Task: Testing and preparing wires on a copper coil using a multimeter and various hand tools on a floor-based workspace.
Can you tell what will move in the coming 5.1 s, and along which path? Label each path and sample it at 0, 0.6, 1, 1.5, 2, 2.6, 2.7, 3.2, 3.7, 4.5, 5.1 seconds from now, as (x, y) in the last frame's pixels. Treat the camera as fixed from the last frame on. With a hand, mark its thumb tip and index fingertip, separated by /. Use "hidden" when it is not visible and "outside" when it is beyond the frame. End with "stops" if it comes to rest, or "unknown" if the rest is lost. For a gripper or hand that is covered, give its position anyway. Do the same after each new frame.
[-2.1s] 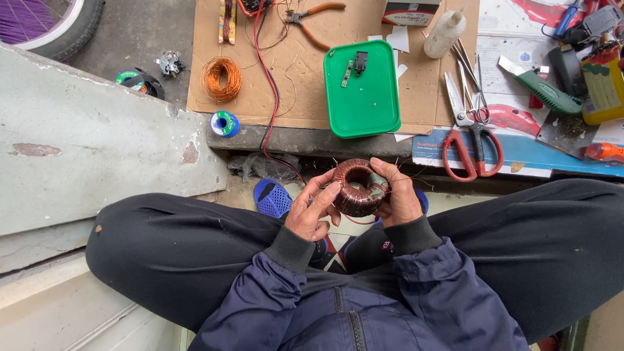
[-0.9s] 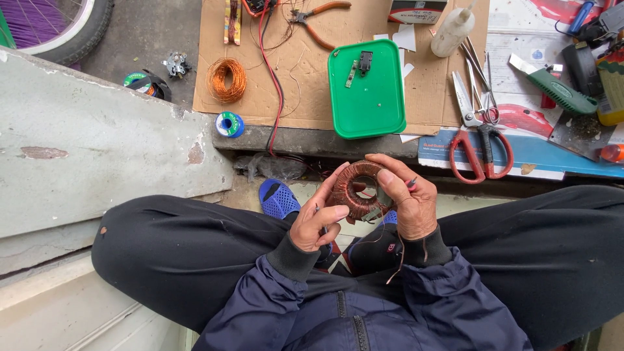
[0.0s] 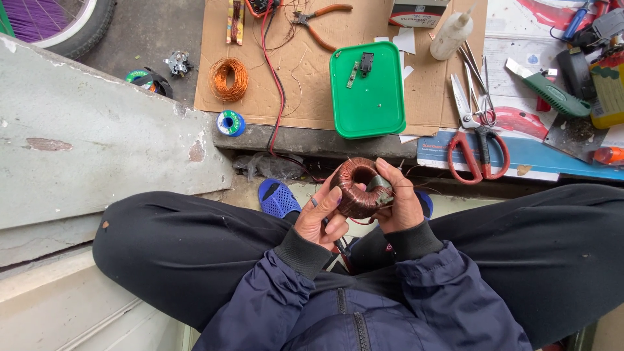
toroidal copper coil: (361, 187) (352, 182) (350, 181) (350, 181) (351, 183) (365, 179) (353, 173) (332, 159) (324, 158) (313, 156) (313, 159)
red multimeter probe: hidden hidden (397, 173) (399, 173) (398, 171) (398, 192) (397, 196) (381, 198) (364, 220) (344, 222) (339, 228)
black multimeter probe: (338, 242) (331, 230) (330, 229) (331, 228) (329, 227) (326, 225) (325, 225) (297, 186) (295, 190) (284, 193) (284, 196)
left hand: (336, 190)/(343, 164) (319, 182)/(336, 176) (316, 180)/(333, 178) (317, 182)/(332, 177) (319, 179)/(337, 180) (344, 167)/(350, 186) (330, 165)/(338, 182) (315, 162)/(320, 164) (312, 167)/(309, 162) (305, 169)/(301, 164) (306, 169)/(302, 166)
right hand: (387, 155)/(378, 181) (386, 152)/(371, 187) (378, 160)/(372, 187) (376, 161)/(369, 181) (373, 160)/(363, 171) (399, 156)/(380, 166) (403, 153)/(379, 152) (348, 189)/(348, 187) (330, 197)/(335, 198) (318, 187)/(320, 182) (313, 191)/(312, 187)

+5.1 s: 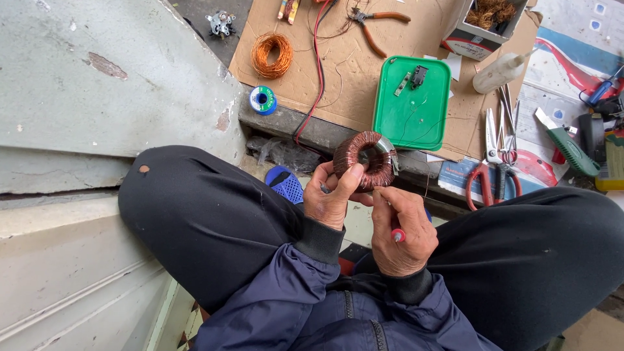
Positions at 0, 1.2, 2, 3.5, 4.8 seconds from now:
toroidal copper coil: (366, 160) (359, 166) (369, 163) (379, 167) (360, 155)
red multimeter probe: (398, 236) (406, 218) (404, 232) (403, 245) (425, 241)
black multimeter probe: (325, 189) (324, 189) (332, 194) (339, 192) (325, 188)
left hand: (359, 169)/(348, 164) (362, 169)/(344, 172) (368, 178)/(350, 167) (362, 179)/(361, 169) (349, 174)/(344, 158)
right hand: (374, 193)/(379, 189) (384, 185)/(384, 185) (385, 191)/(386, 190) (384, 203)/(390, 198) (402, 211)/(401, 205)

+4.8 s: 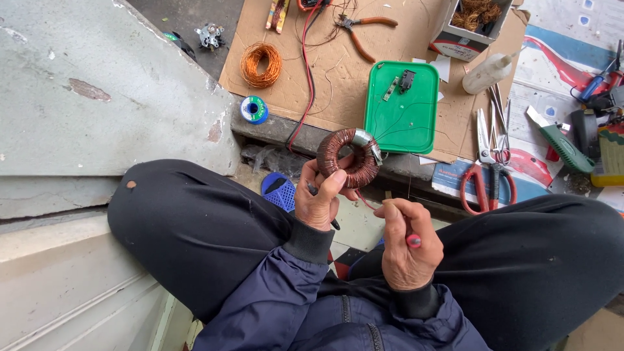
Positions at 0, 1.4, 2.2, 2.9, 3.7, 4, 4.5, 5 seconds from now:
toroidal copper coil: (348, 158) (356, 162) (359, 171) (362, 168) (364, 165) (352, 158) (348, 166) (352, 167)
red multimeter probe: (412, 241) (404, 208) (402, 205) (408, 210) (406, 227) (416, 236) (410, 221) (402, 219)
black multimeter probe: (315, 192) (320, 187) (346, 243) (328, 190) (329, 191) (320, 184) (343, 228) (344, 227)
left hand: (338, 177)/(333, 162) (348, 169)/(339, 175) (353, 171)/(345, 186) (359, 179)/(345, 173) (365, 180)/(348, 163) (350, 169)/(335, 160) (326, 163)/(339, 173) (328, 166)/(345, 179)
right hand: (389, 212)/(388, 206) (371, 196)/(366, 205) (370, 194)/(365, 201) (383, 198)/(375, 205) (389, 202)/(382, 207) (396, 211)/(390, 219) (385, 206)/(372, 212) (377, 206)/(369, 216)

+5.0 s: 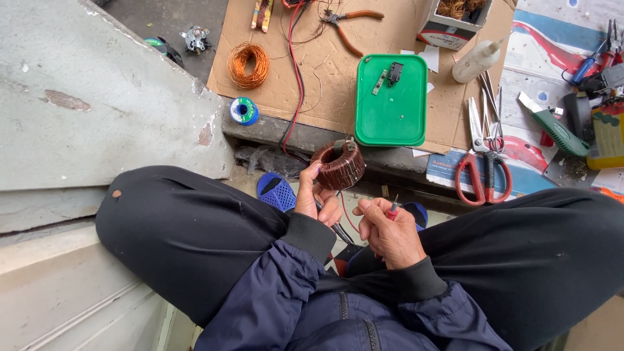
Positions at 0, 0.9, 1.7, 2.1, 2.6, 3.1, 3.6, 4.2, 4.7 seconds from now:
toroidal copper coil: (338, 165) (345, 172) (350, 174) (352, 176) (353, 176) (352, 176) (353, 176) (370, 164) (383, 116)
red multimeter probe: (391, 214) (399, 211) (399, 213) (398, 212) (398, 212) (399, 212) (397, 213) (424, 188) (432, 135)
black multimeter probe: (334, 225) (336, 231) (337, 234) (338, 234) (338, 234) (338, 234) (338, 235) (342, 220) (353, 122)
left hand: (314, 165)/(332, 178) (315, 168)/(335, 183) (321, 172)/(341, 178) (324, 171)/(342, 178) (324, 170)/(343, 179) (323, 169)/(341, 182) (324, 168)/(342, 181) (349, 155)/(352, 169) (376, 112)/(366, 104)
right hand: (366, 202)/(359, 212) (370, 201)/(366, 210) (372, 202)/(367, 211) (372, 201)/(366, 210) (371, 200)/(366, 210) (372, 200)/(367, 209) (370, 202)/(365, 210) (409, 164)/(393, 163) (417, 115)/(409, 112)

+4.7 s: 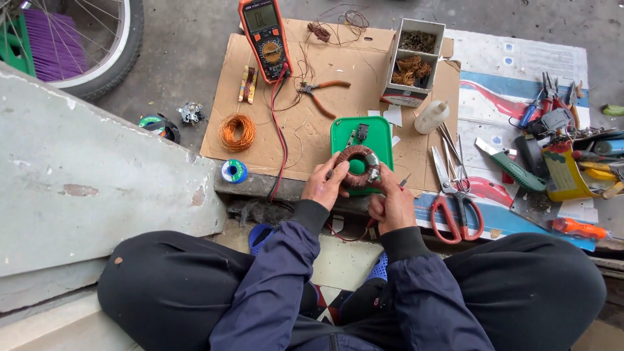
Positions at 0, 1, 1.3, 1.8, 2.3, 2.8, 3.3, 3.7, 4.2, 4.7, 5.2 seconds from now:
red multimeter probe: (401, 186) (421, 183) (424, 177) (432, 167) (423, 172) (414, 177) (413, 180) (409, 179) (407, 174) (409, 172) (410, 169)
black multimeter probe: (330, 175) (298, 187) (303, 191) (312, 198) (309, 197) (309, 200) (304, 185) (304, 171) (302, 171) (294, 190) (292, 186)
left hand: (348, 166)/(341, 156) (311, 174)/(311, 168) (301, 192)/(307, 191) (334, 185)/(326, 175) (330, 178)/(329, 175) (327, 184)/(329, 182) (329, 172)/(329, 170) (331, 160)/(330, 164) (326, 155)/(321, 157) (289, 163)/(294, 172) (311, 173)/(315, 169)
right hand: (384, 169)/(378, 165) (392, 173)/(411, 174) (420, 153)/(426, 147) (420, 161)/(416, 156) (413, 148)/(406, 149) (414, 150)/(407, 148) (408, 157)/(403, 149) (407, 160)/(403, 148) (405, 154)/(401, 140) stops

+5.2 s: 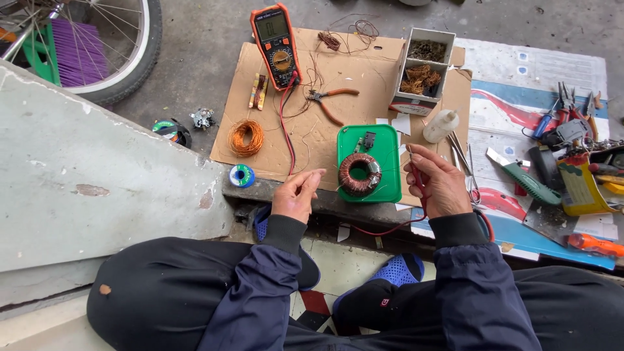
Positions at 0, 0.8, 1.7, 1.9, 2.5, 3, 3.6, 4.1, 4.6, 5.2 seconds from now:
red multimeter probe: (416, 175) (417, 177) (415, 177) (415, 176) (423, 187) stops
left hand: (317, 177)/(321, 173) (332, 175)/(331, 170) (334, 172)/(333, 168) (334, 171)/(334, 169) (338, 179)/(338, 178) stops
right hand: (415, 158)/(413, 145) (416, 159)/(412, 146) (415, 159)/(411, 146) (415, 158)/(411, 145) (419, 167)/(417, 154) stops

